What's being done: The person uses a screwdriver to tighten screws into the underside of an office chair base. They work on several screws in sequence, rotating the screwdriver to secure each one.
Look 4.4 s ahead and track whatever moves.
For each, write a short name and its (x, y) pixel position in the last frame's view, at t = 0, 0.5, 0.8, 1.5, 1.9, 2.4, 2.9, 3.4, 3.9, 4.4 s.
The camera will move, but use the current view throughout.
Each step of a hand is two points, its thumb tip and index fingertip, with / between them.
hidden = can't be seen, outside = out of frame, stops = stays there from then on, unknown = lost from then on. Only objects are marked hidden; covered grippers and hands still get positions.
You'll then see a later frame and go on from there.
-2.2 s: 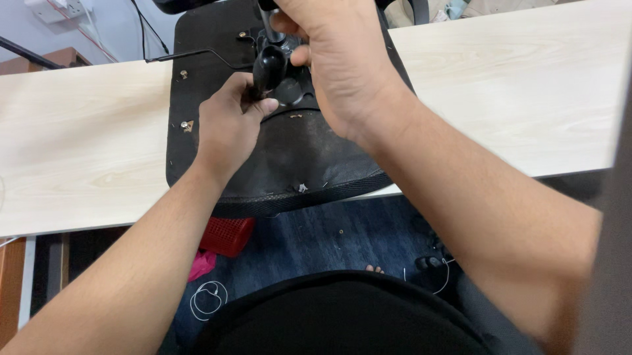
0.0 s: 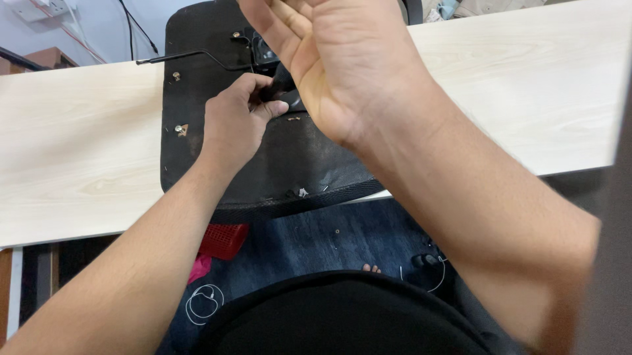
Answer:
black-handled screwdriver: (278, 83) (281, 82) (261, 74) (272, 79) (278, 69) (256, 67) (251, 65) (248, 63) (254, 65) (265, 62)
left hand: (283, 105)/(271, 86) (283, 107)/(272, 91) (266, 108)/(251, 86) (246, 131)/(242, 106) (242, 135)/(242, 108) (239, 134)/(243, 112) (237, 134)/(240, 115) (240, 135)/(240, 118) stops

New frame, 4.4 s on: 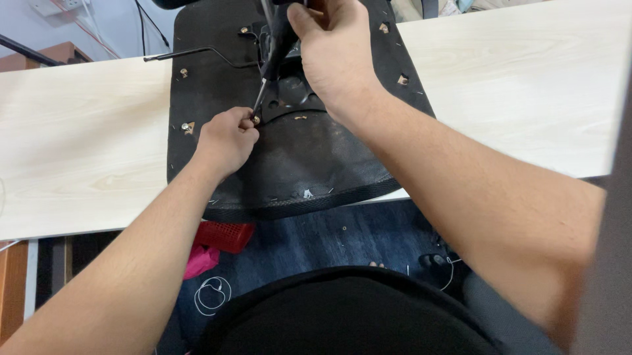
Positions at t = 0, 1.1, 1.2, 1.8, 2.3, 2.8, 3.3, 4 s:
black-handled screwdriver: (274, 59) (295, 60) (299, 62) (323, 100) (316, 118) (313, 128) stops
left hand: (250, 130)/(250, 115) (252, 126)/(250, 120) (254, 125)/(250, 120) (255, 121)/(255, 114) (257, 125)/(251, 123) (260, 127)/(257, 125) (258, 125)/(254, 124) (260, 125)/(246, 132)
right hand: (289, 4)/(285, 3) (319, 5)/(339, 32) (324, 8)/(346, 33) (367, 58)/(364, 56) (353, 79)/(350, 92) (348, 92)/(348, 102) stops

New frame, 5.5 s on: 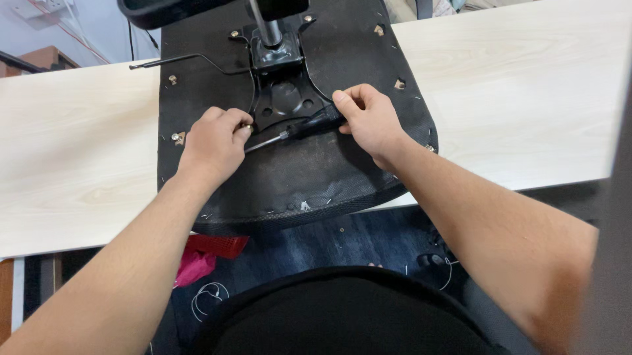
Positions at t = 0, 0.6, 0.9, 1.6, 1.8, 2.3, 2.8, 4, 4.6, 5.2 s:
black-handled screwdriver: (301, 129) (300, 130) (301, 131) (297, 134) (298, 132) (302, 127) (302, 128) (303, 128) (304, 130) (315, 133)
brass screw: (249, 128) (248, 130) hidden hidden hidden hidden hidden hidden hidden (236, 121)
left hand: (248, 128)/(249, 122) (249, 128)/(245, 125) (252, 128)/(235, 137) (250, 129)/(250, 123) (251, 123)/(240, 129) (254, 120)/(241, 122) (252, 122)/(239, 122) (255, 118)/(236, 130) (256, 129)/(241, 138) (231, 123)/(228, 128)
right hand: (336, 95)/(336, 105) (335, 96)/(336, 107) (334, 97)/(334, 107) (332, 101)/(333, 109) (333, 101)/(332, 109) (335, 99)/(335, 105) (334, 100)/(334, 106) (337, 100)/(338, 107) (336, 101)/(337, 106) (355, 97)/(352, 98)

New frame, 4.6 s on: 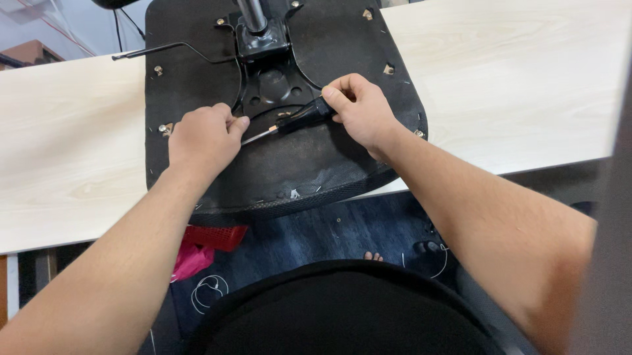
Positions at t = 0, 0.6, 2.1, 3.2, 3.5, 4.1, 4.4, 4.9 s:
black-handled screwdriver: (293, 121) (305, 124) (297, 106) (324, 110) (337, 106) (381, 39) (384, 19) (361, 15)
brass screw: hidden (223, 113) (251, 109) hidden hidden (240, 120) stops
left hand: (243, 121)/(229, 131) (217, 115)/(214, 120) (243, 105)/(241, 107) (272, 117)/(242, 75) (275, 105)/(272, 88) (318, 107)/(313, 75) (317, 97)/(321, 64) (331, 106)/(327, 61)
right hand: (325, 90)/(326, 96) (344, 86)/(341, 87) (346, 101)/(337, 128) (381, 85)/(363, 112) (398, 70)/(381, 100) outside outside outside

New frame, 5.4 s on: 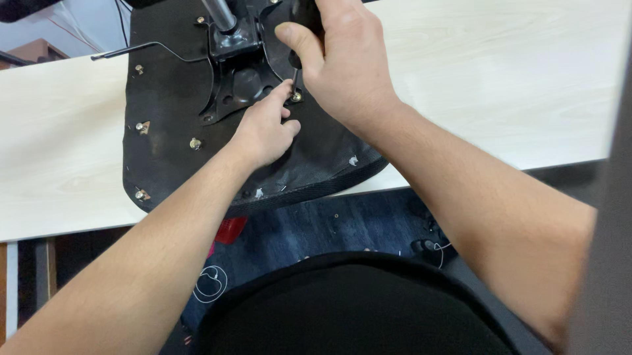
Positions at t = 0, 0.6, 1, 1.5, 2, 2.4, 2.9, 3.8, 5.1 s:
black-handled screwdriver: (297, 51) (294, 61) (290, 63) (293, 64) (294, 60) (292, 59) (287, 69) hidden hidden
left hand: (295, 126)/(286, 79) (293, 127)/(290, 85) (293, 126)/(290, 86) (294, 128)/(289, 84) (293, 131)/(289, 87) (300, 73)/(293, 60) (300, 76)/(296, 66) (295, 88)/(289, 75) (296, 76)/(290, 74)
right hand: (284, 25)/(298, 9) (277, 13)/(277, 13) (263, 8)/(267, 10) (275, 2)/(281, 8) (283, 23)/(281, 21) (279, 34)/(282, 18) (295, 56)/(290, 32) (248, 79)/(236, 29) (260, 53)/(265, 4)

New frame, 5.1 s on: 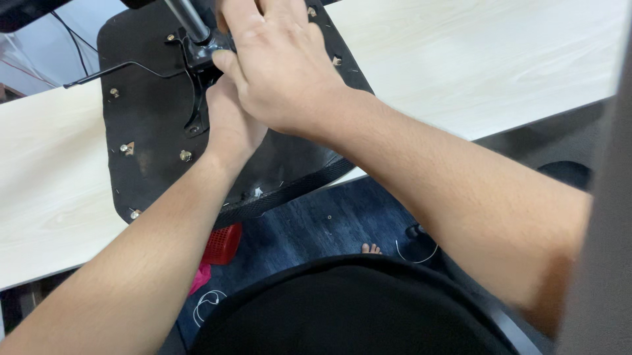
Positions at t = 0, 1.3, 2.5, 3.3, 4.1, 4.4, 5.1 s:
left hand: (270, 79)/(264, 77) (265, 70)/(251, 53) (268, 73)/(246, 52) (269, 67)/(249, 49) (267, 68)/(253, 52) (258, 71)/(252, 42) (258, 73)/(262, 53)
right hand: (231, 58)/(230, 9) (219, 22)/(213, 10) (223, 22)/(221, 9) (216, 22)/(227, 15) (232, 12)/(232, 15) (222, 7)/(218, 1) (215, 39)/(203, 17)

